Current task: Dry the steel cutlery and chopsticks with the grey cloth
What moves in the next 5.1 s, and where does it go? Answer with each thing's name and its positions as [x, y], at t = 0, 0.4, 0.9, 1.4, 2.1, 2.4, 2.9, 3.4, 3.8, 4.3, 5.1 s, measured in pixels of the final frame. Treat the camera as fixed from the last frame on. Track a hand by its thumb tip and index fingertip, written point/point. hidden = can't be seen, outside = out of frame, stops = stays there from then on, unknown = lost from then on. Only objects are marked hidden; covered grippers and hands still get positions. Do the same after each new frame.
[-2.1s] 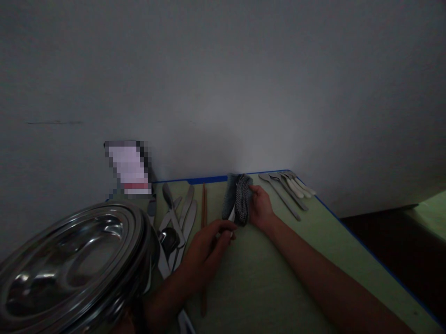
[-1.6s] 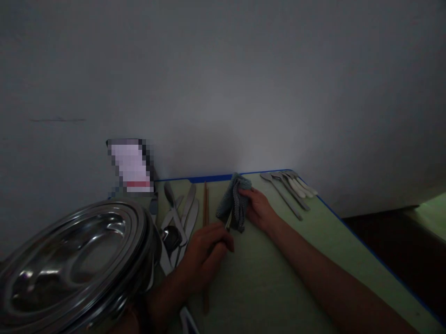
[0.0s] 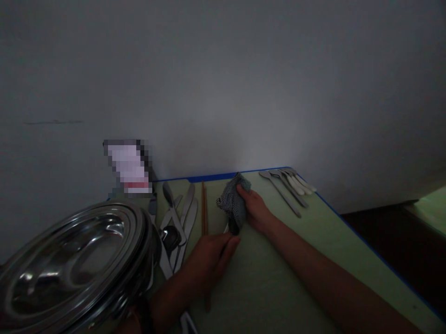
grey cloth: [234, 201] [238, 197] [243, 194] [238, 199] [237, 195] [238, 199] stops
round steel soup spoon: [228, 225] [231, 222] [239, 221] [232, 223] [228, 216] [228, 217] [235, 227] [236, 230] stops
left hand: [237, 239]/[233, 259] [236, 236]/[236, 242] [235, 237]/[233, 249] [229, 234]/[227, 249] [219, 222]/[226, 241] [221, 226]/[227, 242] [235, 240]/[238, 245] [237, 244]/[239, 246] stops
right hand: [236, 185]/[234, 188] [241, 182]/[239, 183] [245, 180]/[241, 182] [238, 187]/[233, 182] [240, 185]/[238, 178] [238, 186]/[235, 181] [238, 189]/[234, 182] [236, 184]/[231, 184] stops

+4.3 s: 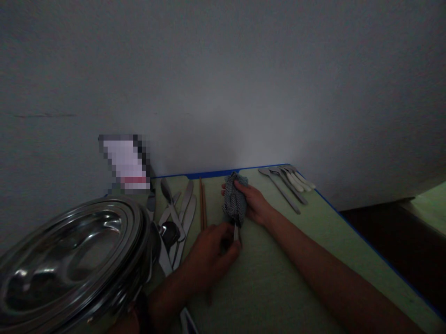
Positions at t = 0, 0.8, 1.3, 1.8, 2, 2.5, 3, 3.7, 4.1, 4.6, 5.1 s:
round steel soup spoon: [236, 227] [236, 228] [228, 218] [225, 211] [228, 214] [231, 216] [234, 222] [236, 223] [225, 210] stops
left hand: [237, 243]/[239, 244] [237, 243]/[237, 245] [224, 227]/[231, 235] [218, 216]/[224, 233] [221, 220]/[226, 237] [229, 225]/[231, 242] [236, 233]/[236, 248] [239, 235]/[237, 249] [221, 219]/[228, 231] [223, 222]/[227, 234] [228, 223]/[232, 234]
right hand: [234, 182]/[228, 182] [234, 183]/[227, 182] [236, 185]/[232, 179] [238, 179]/[237, 177] [240, 179]/[237, 177] [241, 178]/[237, 177] [239, 178]/[236, 178] [237, 179]/[234, 179] [239, 181]/[234, 176] [242, 177]/[241, 175] [240, 177]/[238, 179]

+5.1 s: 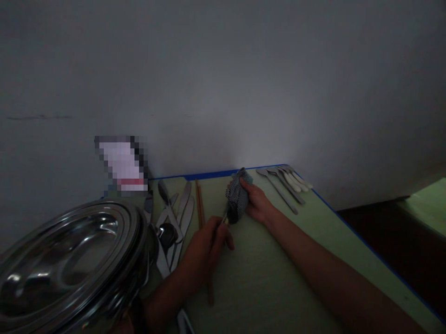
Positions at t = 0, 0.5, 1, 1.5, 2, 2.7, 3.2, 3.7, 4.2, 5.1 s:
grey cloth: [237, 195] [233, 193] [228, 195] [247, 222] [274, 207] [248, 218] [268, 202] [226, 200] [223, 162] [228, 167]
round steel soup spoon: [226, 212] [225, 204] [184, 168] [200, 184] [206, 184] [200, 192] [204, 178] [183, 140] [126, 135] [195, 173]
left hand: [225, 224]/[230, 235] [226, 223]/[229, 237] [178, 166]/[177, 204] [194, 187]/[178, 221] [101, 137]/[142, 177] [194, 196]/[181, 223] [163, 167]/[154, 200] [185, 135]/[195, 141] [139, 125]/[143, 141] [196, 173]/[196, 185]
right hand: [238, 178]/[236, 180] [237, 174]/[234, 179] [211, 169]/[210, 180] [216, 205]/[214, 210] [245, 194]/[245, 201] [219, 206]/[226, 213] [241, 186]/[246, 197] [208, 174]/[218, 188] [240, 139]/[225, 142] [229, 150]/[221, 146]

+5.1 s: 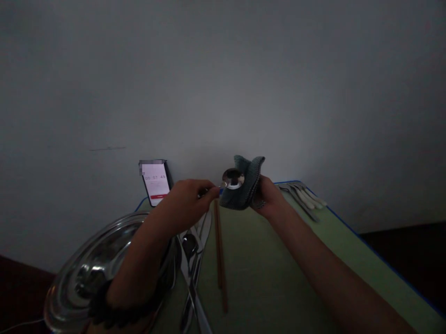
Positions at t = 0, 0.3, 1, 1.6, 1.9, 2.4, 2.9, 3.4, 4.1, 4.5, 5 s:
grey cloth: [244, 184] [232, 184] [247, 179] [246, 177] [254, 173] [261, 182] [262, 221] [266, 223] [260, 219] [269, 210] [255, 199]
round steel soup spoon: [217, 189] [217, 189] [228, 193] [240, 192] [236, 189] [228, 182] [224, 205] [228, 215] [225, 210] [227, 201] [230, 203]
left hand: [219, 190]/[218, 199] [215, 191]/[213, 201] [228, 197]/[225, 214] [240, 201]/[239, 207] [252, 204]/[248, 209] [219, 179]/[210, 200] [230, 185]/[217, 208] [227, 213]/[217, 229] [221, 208]/[208, 225] [208, 197]/[195, 217] [227, 207]/[212, 227]
right hand: [244, 170]/[237, 167] [238, 166]/[230, 169] [255, 165]/[248, 165] [254, 164]/[250, 167] [262, 160]/[257, 161] [256, 174]/[253, 170] [246, 216]/[247, 219] [249, 222]/[246, 222] [246, 219]/[245, 219] [256, 209]/[251, 205] [243, 193]/[242, 191]

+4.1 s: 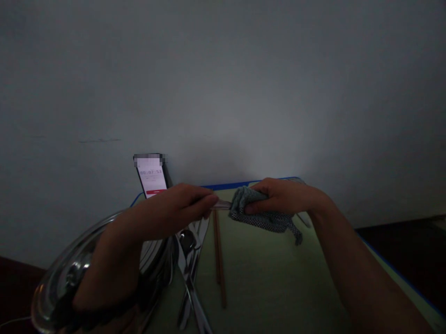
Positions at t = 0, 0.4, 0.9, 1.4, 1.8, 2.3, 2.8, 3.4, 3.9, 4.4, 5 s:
grey cloth: [261, 213] [270, 204] [257, 193] [256, 172] [237, 183] [262, 197] [271, 232] [273, 220] [267, 218] [228, 219] [228, 219]
round steel soup spoon: [224, 204] [227, 195] [230, 197] [237, 186] [222, 187] [233, 193] [230, 224] [235, 218] [214, 184] [235, 169] [303, 166]
left hand: [221, 202]/[207, 220] [206, 191]/[192, 212] [226, 201]/[210, 223] [238, 189]/[231, 208] [224, 188]/[217, 207] [229, 200]/[210, 223] [227, 225]/[213, 242] [232, 223]/[217, 239] [209, 195]/[196, 215] [237, 183]/[233, 201] [267, 210]/[265, 212]
right hand: [246, 214]/[245, 214] [256, 203]/[250, 200] [243, 187]/[241, 186] [260, 160]/[246, 162] [242, 167]/[233, 173] [252, 190]/[242, 185] [253, 230]/[243, 227] [260, 220]/[244, 213] [250, 209]/[250, 210] [234, 163]/[224, 167] [297, 165]/[292, 172]

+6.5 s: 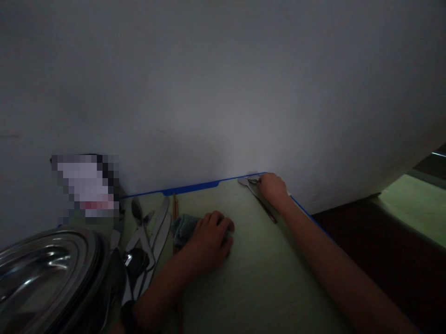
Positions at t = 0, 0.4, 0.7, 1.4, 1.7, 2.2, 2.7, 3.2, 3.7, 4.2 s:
grey cloth: [190, 231] [190, 231] [190, 231] [210, 242] [197, 243] [191, 237] [199, 224] [206, 223] stops
pair of wooden chopsticks: [176, 250] [176, 250] [176, 250] [176, 250] [176, 250] [176, 250] [182, 256] [175, 260] [188, 253] [188, 253]
bunch of steel knives and spoons: [142, 252] [142, 252] [142, 252] [142, 252] [142, 252] [136, 278] [153, 266] [150, 274] [156, 272] [157, 275]
left hand: [228, 240]/[233, 233] [229, 241]/[234, 232] [228, 240]/[233, 233] [208, 231]/[212, 228] [155, 232]/[159, 231] [170, 331]/[167, 281] [159, 317]/[161, 273] [144, 308]/[142, 268] [138, 315]/[145, 283] [138, 312]/[146, 280]
right hand: [262, 182]/[262, 183] [262, 184]/[262, 183] [263, 184]/[262, 183] [233, 200]/[232, 189] [207, 243]/[201, 222] [193, 251]/[187, 227] [202, 232]/[199, 214] [181, 272]/[169, 263] [185, 263]/[178, 248] [185, 262]/[178, 249]

